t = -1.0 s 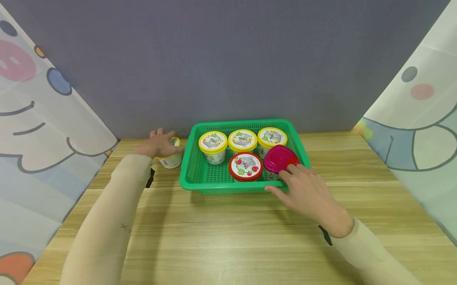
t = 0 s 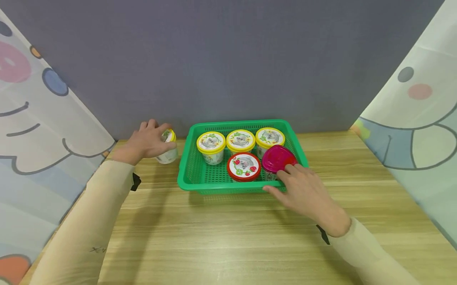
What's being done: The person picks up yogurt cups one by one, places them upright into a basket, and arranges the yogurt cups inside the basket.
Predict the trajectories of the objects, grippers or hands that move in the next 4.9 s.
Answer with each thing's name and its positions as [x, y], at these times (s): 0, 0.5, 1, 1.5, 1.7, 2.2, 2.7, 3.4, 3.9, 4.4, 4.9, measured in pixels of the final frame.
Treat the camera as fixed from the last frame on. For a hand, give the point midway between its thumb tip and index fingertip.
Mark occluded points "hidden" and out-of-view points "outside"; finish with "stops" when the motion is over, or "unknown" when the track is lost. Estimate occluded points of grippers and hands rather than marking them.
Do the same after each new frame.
white yogurt cup with yellow lid: [166, 147] [167, 142] [174, 140] [186, 140] [191, 139] [199, 144] [206, 150] [208, 155] [211, 164] [212, 168] [212, 171]
left hand: [168, 134] [169, 130] [177, 129] [189, 130] [194, 130] [205, 137] [213, 143] [215, 149] [218, 159] [220, 165] [221, 169]

